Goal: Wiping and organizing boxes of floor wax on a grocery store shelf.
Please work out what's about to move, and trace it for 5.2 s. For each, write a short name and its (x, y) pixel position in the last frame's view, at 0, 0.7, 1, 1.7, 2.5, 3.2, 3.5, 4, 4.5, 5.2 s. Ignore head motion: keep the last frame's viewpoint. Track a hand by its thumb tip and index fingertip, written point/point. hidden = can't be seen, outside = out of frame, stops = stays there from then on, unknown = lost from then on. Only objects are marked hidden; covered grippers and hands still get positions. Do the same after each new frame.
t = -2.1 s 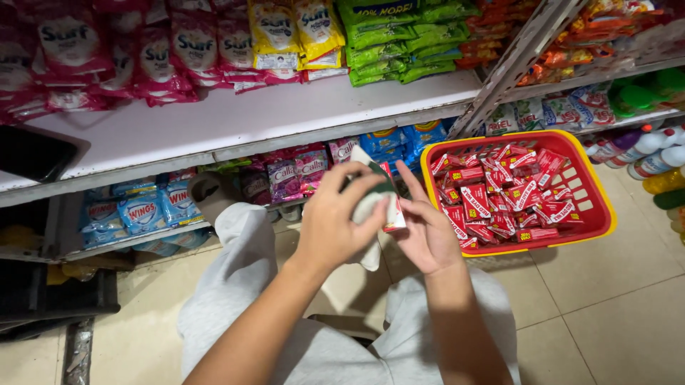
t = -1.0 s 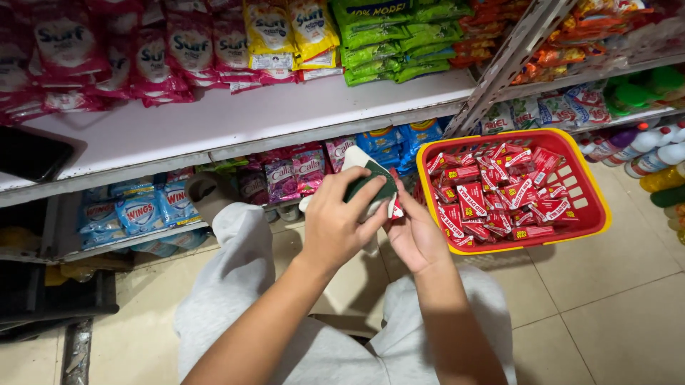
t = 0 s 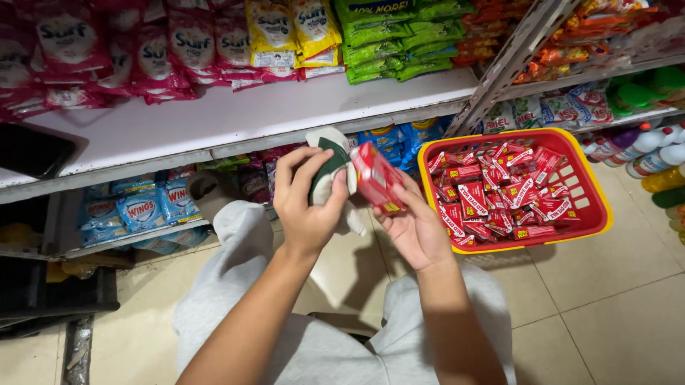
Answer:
white and dark green cloth: (332, 176) (377, 192) (346, 226) (346, 234) (359, 230) (367, 234) (367, 234) (370, 233) (369, 239) (394, 187)
red floor wax box: (377, 179) (390, 166) (415, 188) (375, 168) outside outside outside outside stops
left hand: (343, 169)/(332, 150) (396, 209)/(393, 187) (349, 172)/(373, 165) (372, 218)/(367, 149) (369, 200)/(376, 156) (380, 205)/(387, 167) (381, 204)/(387, 165) (385, 204)/(390, 166) (386, 207)/(390, 173) (379, 144)/(380, 142)
right hand: (399, 183)/(394, 172) (410, 190)/(406, 185) (392, 198)/(421, 168) (392, 217)/(401, 170) outside outside outside outside outside (452, 173)/(476, 159)

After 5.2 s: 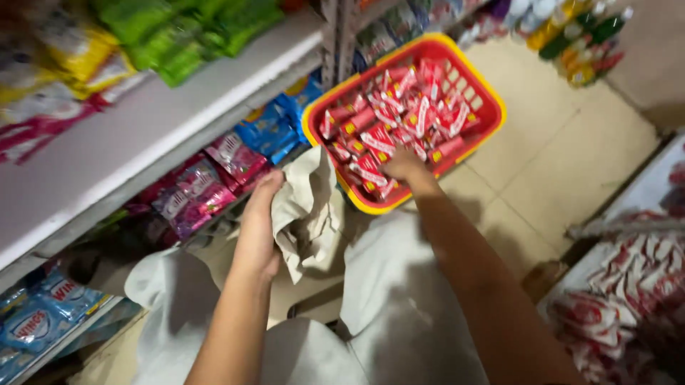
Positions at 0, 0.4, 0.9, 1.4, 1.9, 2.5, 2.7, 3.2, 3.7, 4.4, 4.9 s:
white and dark green cloth: (306, 209) (361, 225) (369, 276) (348, 283) (297, 279) (283, 265) (293, 265) (299, 251) (271, 248) (285, 248) (289, 243)
red floor wax box: hidden hidden hidden (391, 231) (320, 217) (301, 207) (304, 209) (320, 211) (330, 252) (334, 249) (340, 254)
left hand: (275, 174)/(280, 170) (342, 185)/(352, 188) (338, 235)/(375, 243) (355, 271)/(341, 242) (320, 294)/(300, 261) (313, 285)/(296, 258) (319, 287)/(312, 265) (325, 266)/(307, 246) (293, 247)/(273, 233) (304, 253)/(292, 235) (308, 259)/(297, 236)
right hand: (380, 169)/(398, 149) (397, 180)/(414, 162) (428, 247)/(436, 248) (398, 249)/(391, 206) (347, 213)/(318, 198) (339, 203)/(307, 211) (339, 202)/(297, 212) (353, 220)/(327, 217) (340, 231)/(315, 218) (348, 228)/(319, 217) (356, 235)/(328, 218)

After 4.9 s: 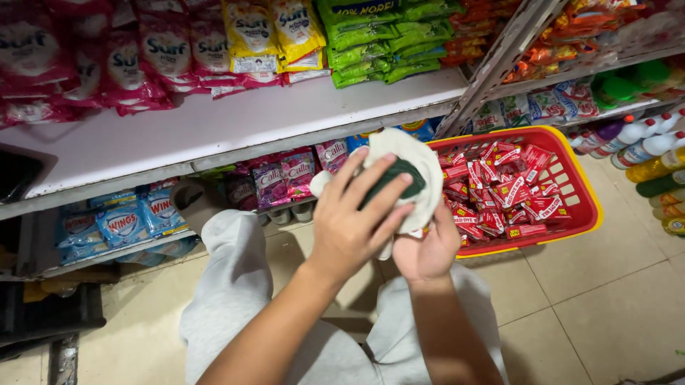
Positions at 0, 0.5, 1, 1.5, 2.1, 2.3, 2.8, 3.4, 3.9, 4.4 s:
white and dark green cloth: (398, 180) (408, 197) (408, 195) (403, 189) (382, 185) (398, 201) (377, 190) (381, 185) (390, 187) (400, 214)
red floor wax box: (422, 214) (432, 167) (436, 176) (434, 195) (415, 197) (429, 186) (414, 192) (414, 193) (415, 196) (410, 176)
left hand: (410, 202)/(411, 174) (428, 228)/(428, 196) (421, 224)/(421, 194) (412, 213)/(412, 184) (396, 203)/(391, 175) (414, 219)/(407, 193) (398, 204)/(388, 179) (401, 197)/(393, 174) (406, 205)/(402, 181) (416, 229)/(411, 207)
right hand: (444, 200)/(420, 175) (449, 191)/(423, 166) (453, 197)/(432, 169) (461, 194)/(439, 157) (429, 204)/(424, 161) (447, 201)/(442, 166) (433, 201)/(423, 167) (431, 194)/(409, 171) (431, 201)/(410, 184) (449, 187)/(409, 174)

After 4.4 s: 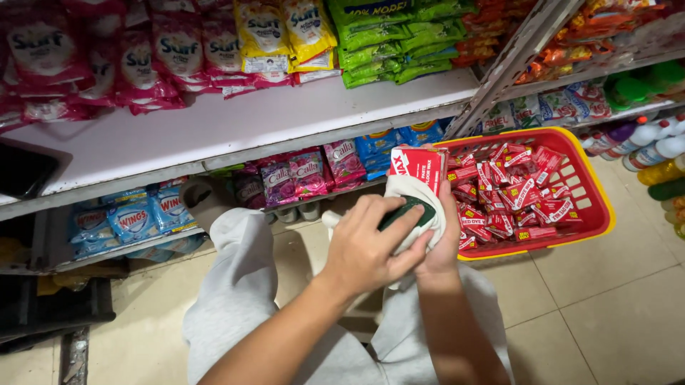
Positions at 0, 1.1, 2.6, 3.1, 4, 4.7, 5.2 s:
white and dark green cloth: (410, 216) (392, 218) (404, 217) (387, 206) (399, 216) (411, 231) (392, 219)
red floor wax box: (420, 178) (417, 202) (421, 198) (417, 205) (416, 184) (427, 191) (412, 205)
left hand: (426, 231)/(421, 209) (400, 214)/(394, 191) (419, 234)/(423, 209) (399, 207)/(395, 184) (415, 229)/(419, 205) (429, 246)/(434, 227) (403, 217)/(401, 196)
right hand: (460, 188)/(419, 175) (434, 197)/(430, 168) (453, 194)/(439, 166) (449, 188)/(433, 161) (441, 186)/(429, 155) (452, 184)/(448, 157) (439, 187)/(430, 162)

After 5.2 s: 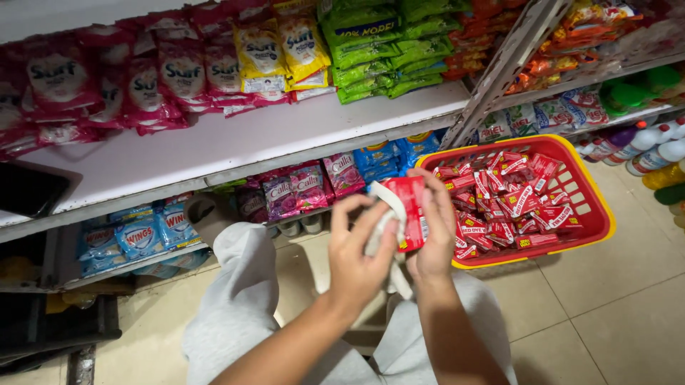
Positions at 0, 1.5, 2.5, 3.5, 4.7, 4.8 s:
white and dark green cloth: (383, 225) (393, 222) (359, 195) (384, 218) (379, 225) (370, 221)
red floor wax box: (405, 212) (403, 197) (396, 210) (394, 193) (389, 193) (387, 194)
left hand: (395, 222)/(391, 202) (425, 238)/(421, 218) (385, 207)/(377, 193) (408, 234)/(404, 222) (401, 229)/(392, 218) (394, 225)/(385, 214)
right hand: (429, 193)/(421, 170) (443, 194)/(414, 162) (421, 203)/(402, 164) (426, 197)/(409, 161) (406, 201)/(399, 158) (401, 205)/(394, 163)

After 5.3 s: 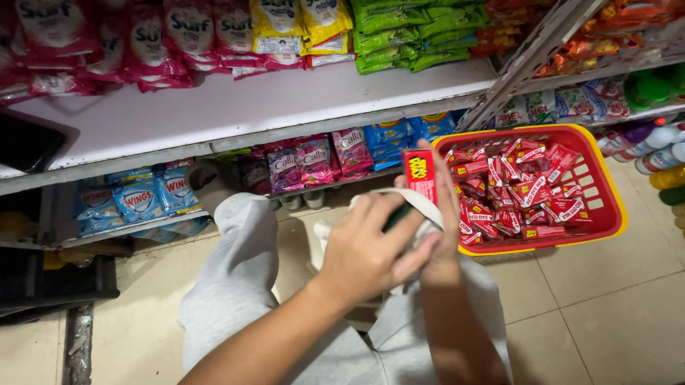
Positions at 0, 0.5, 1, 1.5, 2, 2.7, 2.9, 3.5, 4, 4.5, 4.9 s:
white and dark green cloth: (400, 218) (395, 203) (376, 193) (391, 199) (383, 204) (383, 200) (378, 185) (393, 200) (388, 194) (367, 177) (399, 223)
red floor wax box: (421, 182) (413, 184) (402, 202) (412, 172) (410, 172) (383, 170) (388, 174) (387, 165) (398, 165) (404, 181) (410, 168)
left hand: (432, 232)/(423, 212) (419, 214)/(409, 196) (394, 190)/(387, 173) (413, 209)/(409, 196) (412, 209)/(408, 194) (418, 210)/(411, 196) (403, 190)/(397, 178) (422, 216)/(421, 206) (414, 206)/(409, 192) (386, 176)/(380, 164) (412, 205)/(405, 190)
right hand: (444, 181)/(428, 147) (431, 185)/(427, 147) (409, 199)/(410, 150) (423, 184)/(434, 148) (426, 181)/(433, 146) (436, 180)/(408, 151) (434, 177)/(403, 149) (447, 176)/(402, 170) (437, 176)/(399, 143) (431, 176)/(399, 149) (438, 175)/(427, 134)

